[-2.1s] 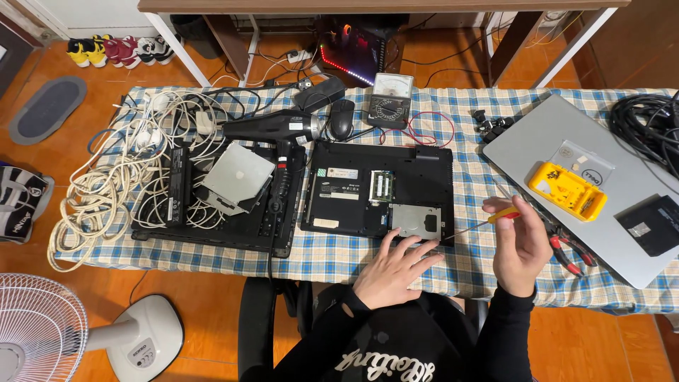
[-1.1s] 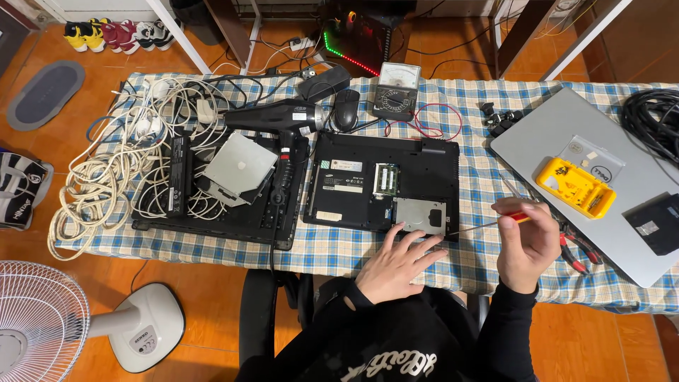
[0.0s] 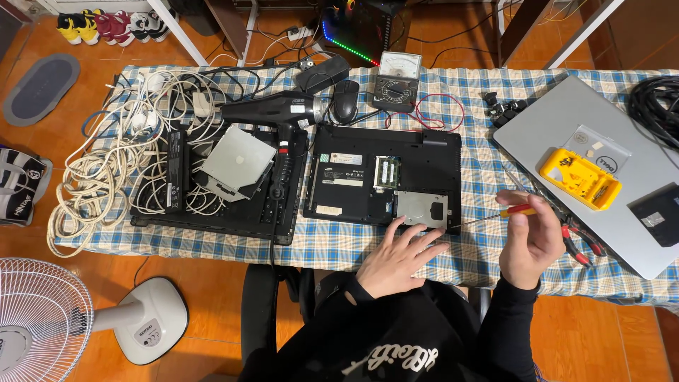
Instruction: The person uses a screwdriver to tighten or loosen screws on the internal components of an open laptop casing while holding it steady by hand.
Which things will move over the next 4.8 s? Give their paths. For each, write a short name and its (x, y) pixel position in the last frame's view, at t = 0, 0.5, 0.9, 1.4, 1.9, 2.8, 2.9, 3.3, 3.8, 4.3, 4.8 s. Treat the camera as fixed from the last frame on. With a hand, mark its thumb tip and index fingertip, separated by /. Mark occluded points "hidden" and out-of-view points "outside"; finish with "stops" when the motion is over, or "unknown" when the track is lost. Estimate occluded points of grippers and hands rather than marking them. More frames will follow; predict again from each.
left hand: (422, 276)/(445, 244) (421, 276)/(445, 244) (421, 279)/(444, 246) (425, 284)/(444, 247) (436, 273)/(449, 244) (428, 291)/(447, 248) (426, 289)/(447, 247) (427, 285)/(446, 247) stops
right hand: (515, 215)/(530, 197) (512, 217)/(530, 199) (514, 218)/(526, 202) (519, 209)/(526, 186) (509, 203)/(509, 183) (512, 205)/(519, 181) (513, 207)/(521, 183) (514, 212)/(523, 188) (505, 217)/(522, 200) (505, 216)/(519, 198) (508, 217)/(514, 199)

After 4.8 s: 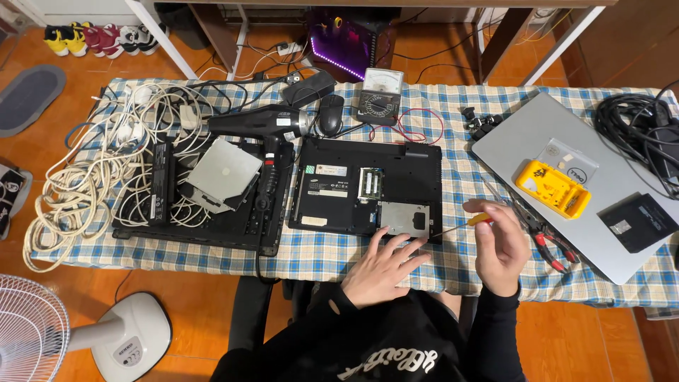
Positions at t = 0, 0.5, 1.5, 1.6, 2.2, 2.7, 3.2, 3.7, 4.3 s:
red and yellow screwdriver: (466, 224) (476, 221) (475, 223) (477, 218) (488, 208) (485, 205) (480, 216) (479, 215) (468, 215)
left hand: (407, 289)/(427, 254) (408, 288)/(428, 253) (409, 289)/(427, 252) (409, 289)/(426, 252) (409, 290)/(427, 254) (406, 266)/(419, 231) (377, 133)/(371, 138) (377, 131)/(373, 147) (381, 130)/(373, 141)
right hand: (478, 224)/(483, 207) (488, 222)/(500, 200) (487, 222)/(498, 203) (488, 216)/(507, 194) (495, 203)/(513, 184) (497, 204)/(513, 177) (493, 214)/(513, 191) (487, 215)/(506, 201) (476, 218)/(494, 197)

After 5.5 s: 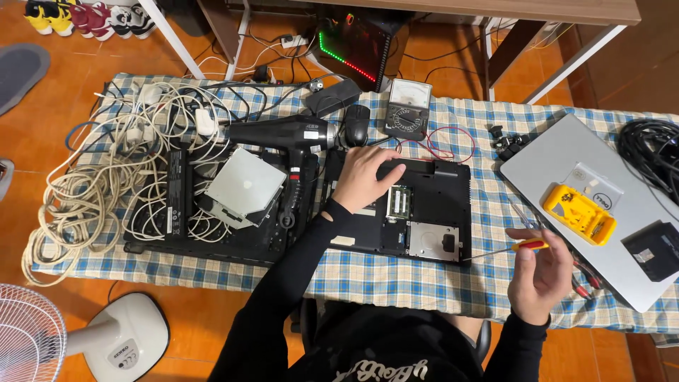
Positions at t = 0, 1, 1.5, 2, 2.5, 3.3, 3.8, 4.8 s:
red and yellow screwdriver: (511, 248) (512, 254) (517, 257) (533, 244) (678, 255) (650, 271) (660, 294) (652, 268)
left hand: (403, 169)/(395, 158) (404, 183)/(397, 170) (403, 186)/(397, 173) (402, 191)/(400, 178) (393, 185)/(394, 170) (387, 190)/(386, 173) (371, 194)/(368, 178) (397, 185)/(400, 165)
right hand: (523, 249)/(542, 234) (514, 249)/(538, 238) (528, 254)/(548, 238) (539, 243)/(561, 224) outside outside outside outside

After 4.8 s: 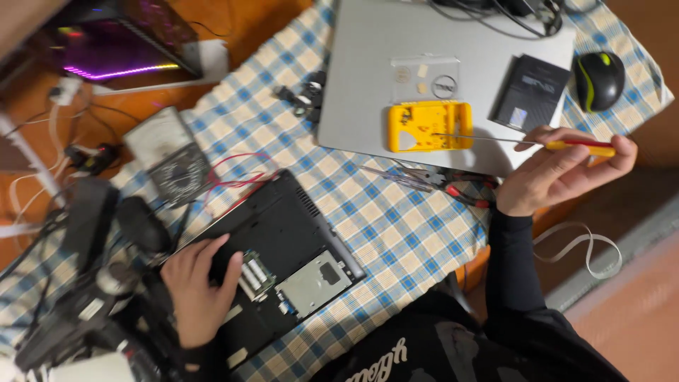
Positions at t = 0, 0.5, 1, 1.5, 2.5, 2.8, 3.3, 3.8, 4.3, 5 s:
red and yellow screwdriver: (534, 143) (535, 149) (535, 139) (536, 138) (540, 131) (537, 135) (537, 136) (541, 128) (540, 132) (543, 136)
right hand: (585, 148)/(605, 141) (580, 165)/(564, 149) (576, 146)/(613, 133) (579, 146)/(634, 141) (586, 135)/(636, 124) (586, 138)/(604, 126) (586, 138)/(608, 128) (587, 131)/(655, 125) (586, 134)/(655, 127) (588, 136)/(652, 130)

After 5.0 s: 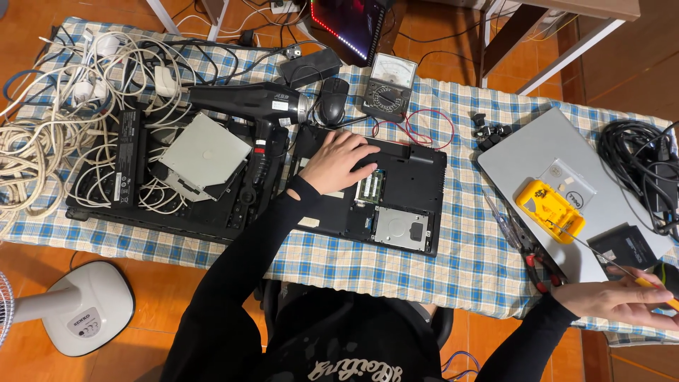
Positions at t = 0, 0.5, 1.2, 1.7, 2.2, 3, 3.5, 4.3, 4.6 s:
red and yellow screwdriver: (624, 272) (626, 270) (591, 269) (528, 256) (460, 253) (436, 245) (435, 248) (385, 227) (393, 230)
left hand: (374, 167)/(375, 149) (373, 167)/(373, 150) (370, 166)/(371, 148) (369, 164)/(370, 146) (368, 171)/(367, 158) (363, 169)/(365, 153) (363, 169)/(366, 153) (367, 172)/(368, 155) (369, 205)/(377, 157)
right hand: (664, 289)/outside (664, 288)/outside (627, 283)/(655, 286) (559, 262)/(589, 264) (495, 260)/(513, 252) (467, 247)/(479, 240) (465, 250)/(478, 244) (386, 235)/(388, 222) (384, 243)/(388, 234)

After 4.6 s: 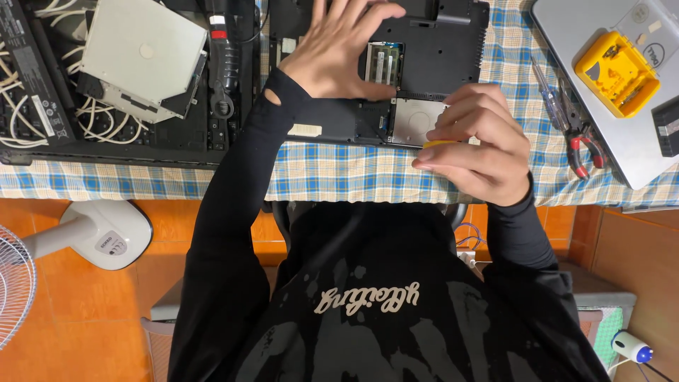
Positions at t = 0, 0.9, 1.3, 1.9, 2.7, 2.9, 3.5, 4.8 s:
red and yellow screwdriver: (430, 144) hidden hidden (430, 166) (426, 172) (430, 174) (437, 167) (432, 166)
left hand: (385, 95)/(397, 14) (404, 120)/(431, 21) (409, 132)/(439, 17) (404, 148)/(430, 17) (403, 145)/(433, 16) stops
right hand: (415, 164)/(422, 152) (431, 160)/(422, 143) (449, 181)/(434, 166) (437, 173)/(439, 157) (445, 180)/(439, 163) (430, 182)/(439, 170) (441, 178)/(446, 166) (436, 184)/(438, 169)

